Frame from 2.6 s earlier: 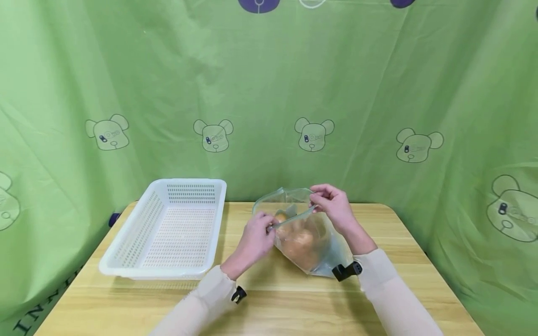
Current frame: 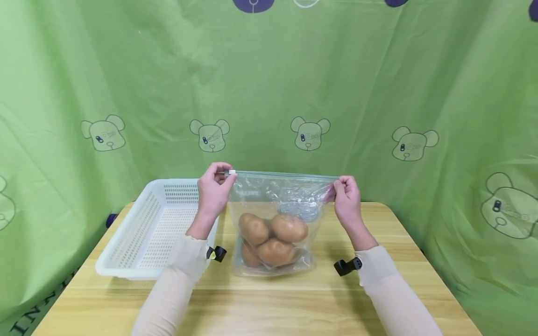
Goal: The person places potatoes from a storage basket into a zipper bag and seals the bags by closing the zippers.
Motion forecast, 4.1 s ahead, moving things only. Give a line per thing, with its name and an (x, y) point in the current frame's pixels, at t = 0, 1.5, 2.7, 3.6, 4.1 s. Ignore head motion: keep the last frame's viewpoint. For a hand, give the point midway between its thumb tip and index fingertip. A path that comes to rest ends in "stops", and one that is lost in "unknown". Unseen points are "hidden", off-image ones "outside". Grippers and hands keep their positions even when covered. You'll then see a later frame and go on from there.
left hand: (248, 172) (261, 179) (266, 182) (262, 181) (257, 180)
right hand: (348, 182) (301, 181) (278, 186) (290, 187) (301, 186)

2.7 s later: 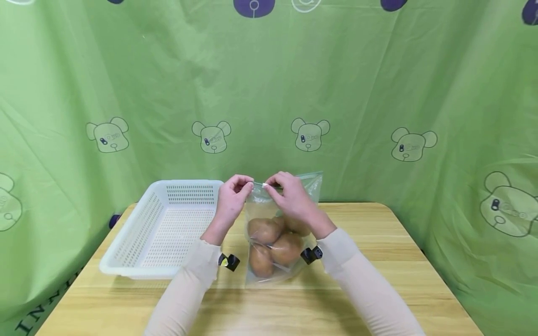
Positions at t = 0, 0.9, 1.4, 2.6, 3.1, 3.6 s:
left hand: (267, 182) (262, 181) (257, 180) (253, 178) (252, 177) (253, 174)
right hand: (278, 186) (290, 186) (301, 186) (332, 185) (345, 184) (344, 183)

